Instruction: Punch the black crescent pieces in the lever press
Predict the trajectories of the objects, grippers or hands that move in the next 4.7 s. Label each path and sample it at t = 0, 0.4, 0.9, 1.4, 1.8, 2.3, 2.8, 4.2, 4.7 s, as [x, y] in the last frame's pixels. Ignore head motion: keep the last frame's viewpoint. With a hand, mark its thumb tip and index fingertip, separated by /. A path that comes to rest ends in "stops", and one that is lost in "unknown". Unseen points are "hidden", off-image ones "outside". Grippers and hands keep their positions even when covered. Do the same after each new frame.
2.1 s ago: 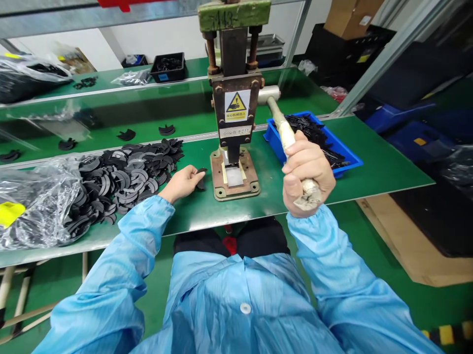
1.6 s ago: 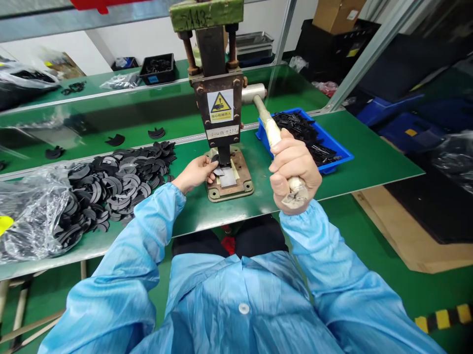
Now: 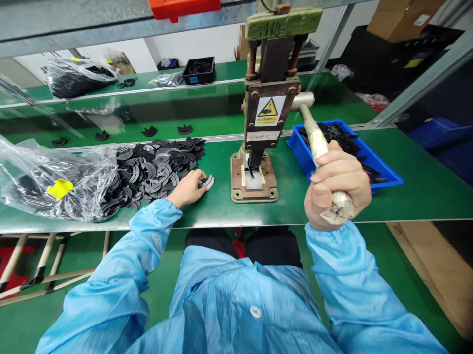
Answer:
tape-wrapped press lever: [319, 145] [324, 148] [325, 147] [324, 144] [322, 141] [436, 22] stops
black crescent piece: [251, 170] [251, 170] [251, 170] [251, 170] [251, 170] [245, 173] [247, 206] [217, 168] [218, 128]
black crescent piece: [208, 182] [215, 177] [238, 165] [243, 162] [244, 161] [235, 169] [223, 211] [213, 165] [218, 128]
left hand: [208, 188]/[206, 180] [223, 182]/[210, 183] [243, 170]/[236, 168] [246, 168]/[237, 168] [248, 170]/[238, 168] [245, 168]/[234, 171] [245, 202]/[232, 203] [223, 165]/[212, 168] [224, 143]/[221, 141]
right hand: [313, 189]/[318, 188] [312, 189]/[318, 189] [315, 189]/[317, 190] [313, 190]/[319, 191] [311, 189]/[318, 192] [307, 164]/[317, 149] [242, 207]/[246, 204] [292, 197]/[291, 189] [293, 197]/[289, 193]

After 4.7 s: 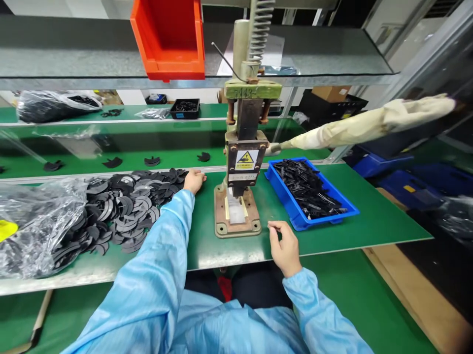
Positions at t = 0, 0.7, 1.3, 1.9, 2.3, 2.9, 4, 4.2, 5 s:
tape-wrapped press lever: [358, 126] [358, 126] [358, 126] [358, 126] [358, 126] [343, 150] [286, 193] [287, 193] [280, 193]
small black clip: hidden hidden [321, 205] [238, 258] [241, 261] [233, 200] stops
left hand: [208, 174]/[204, 172] [210, 198]/[203, 208] [209, 198]/[203, 207] [240, 272]/[243, 252] [233, 263]/[236, 257] [227, 207]/[232, 204] [221, 210]/[225, 202] [214, 216]/[217, 209] [141, 240]/[139, 234]
right hand: [273, 230]/[269, 225] [312, 207]/[314, 202] [320, 204]/[318, 202] [242, 262]/[241, 257] [245, 261]/[243, 253] [359, 153]/[318, 138] [286, 226]/[286, 222] [285, 232]/[284, 227] [289, 233]/[286, 225]

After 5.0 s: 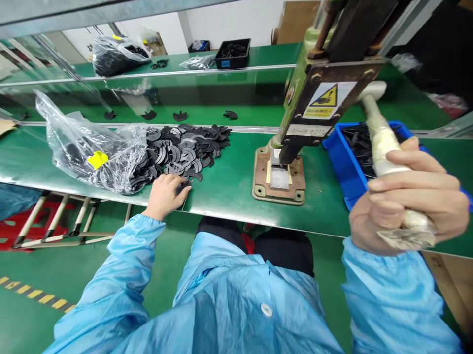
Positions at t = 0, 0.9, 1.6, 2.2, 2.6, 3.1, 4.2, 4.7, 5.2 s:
tape-wrapped press lever: [385, 148] [382, 152] [377, 153] [376, 154] [374, 152] [391, 152] [388, 150] stops
black crescent piece: [183, 185] [218, 194] [275, 164] [275, 173] [273, 171] [278, 172] stops
black crescent piece: hidden hidden hidden hidden hidden hidden [197, 176] [196, 178] [211, 184]
left hand: [189, 187]/[187, 182] [217, 198]/[218, 197] [281, 166]/[270, 167] [283, 164]/[275, 168] [277, 164]/[270, 169] [282, 162]/[276, 170] [195, 179]/[193, 172] [194, 180]/[196, 174] [211, 188]/[213, 179]
right hand: [388, 203]/[371, 196] [382, 206]/[376, 200] [387, 206]/[376, 202] [381, 204]/[375, 203] [385, 206]/[377, 203] [381, 201]/[380, 198] [382, 202]/[373, 205] [379, 204]/[378, 198] [380, 201]/[376, 199]

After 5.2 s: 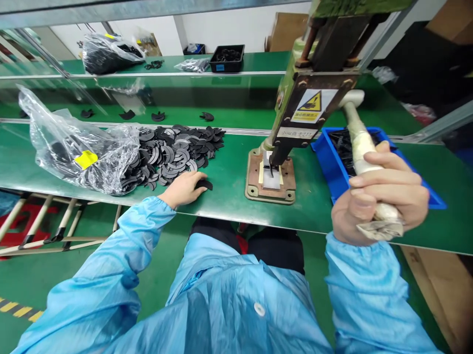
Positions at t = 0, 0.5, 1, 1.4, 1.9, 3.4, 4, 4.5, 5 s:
tape-wrapped press lever: [364, 150] [365, 152] [366, 152] [365, 149] [377, 148] outside stops
black crescent piece: [271, 168] [271, 168] [271, 168] [271, 168] [271, 171] [264, 209] [261, 216] [236, 161] [232, 115]
black crescent piece: [204, 184] [234, 175] [259, 164] [259, 164] [260, 168] [264, 207] [260, 215] [236, 161] [232, 115]
left hand: [205, 188]/[207, 179] [243, 171]/[236, 173] [267, 164]/[258, 166] [269, 166]/[256, 166] [270, 166]/[260, 169] [262, 208]/[253, 211] [269, 211]/[256, 212] [243, 152]/[237, 158] [234, 126]/[233, 123]
right hand: [357, 196]/[355, 195] [359, 198]/[357, 195] [358, 198]/[357, 197] [362, 196]/[359, 197] [384, 188]/[385, 177] [267, 216]/[263, 213] [269, 227]/[268, 222] [304, 201]/[305, 192] [307, 202]/[305, 195]

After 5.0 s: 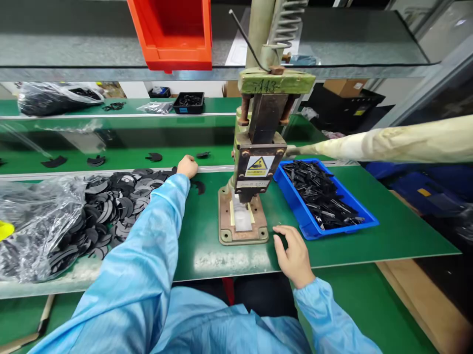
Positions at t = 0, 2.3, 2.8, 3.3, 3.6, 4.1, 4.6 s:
tape-wrapped press lever: [381, 144] [381, 144] [381, 144] [381, 144] [381, 144] [381, 144] [432, 148]
black crescent piece: [200, 186] [202, 211] [207, 211] [198, 217] [198, 217] [198, 217] hidden
small black clip: hidden hidden hidden [201, 270] [216, 275] [225, 278] [235, 208]
left hand: [198, 165]/[197, 161] [194, 216]/[195, 218] [195, 215]/[201, 213] [195, 282]/[200, 266] [207, 286]/[211, 274] [220, 290]/[222, 281] [227, 212]/[229, 210]

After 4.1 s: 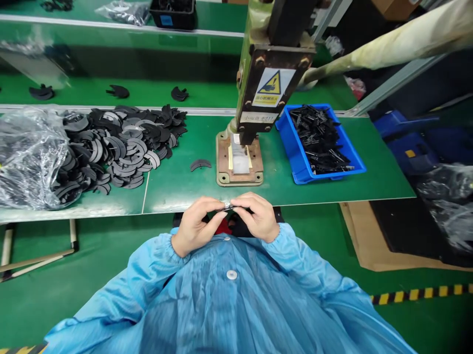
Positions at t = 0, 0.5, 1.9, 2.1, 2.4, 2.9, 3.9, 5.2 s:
tape-wrapped press lever: [392, 44] outside [315, 142] stops
black crescent piece: [200, 164] hidden [202, 156] [206, 155] [223, 153] [237, 151] [236, 153] [241, 153]
small black clip: [228, 206] [237, 152] [242, 152] [242, 152] [242, 152] [242, 152] hidden hidden
left hand: [223, 214]/[225, 208] [230, 155]/[231, 154] [200, 158]/[202, 156] [203, 157]/[208, 152] [228, 152]/[220, 155] [243, 149]/[235, 150] [246, 152]/[240, 151] [240, 151]/[232, 154]

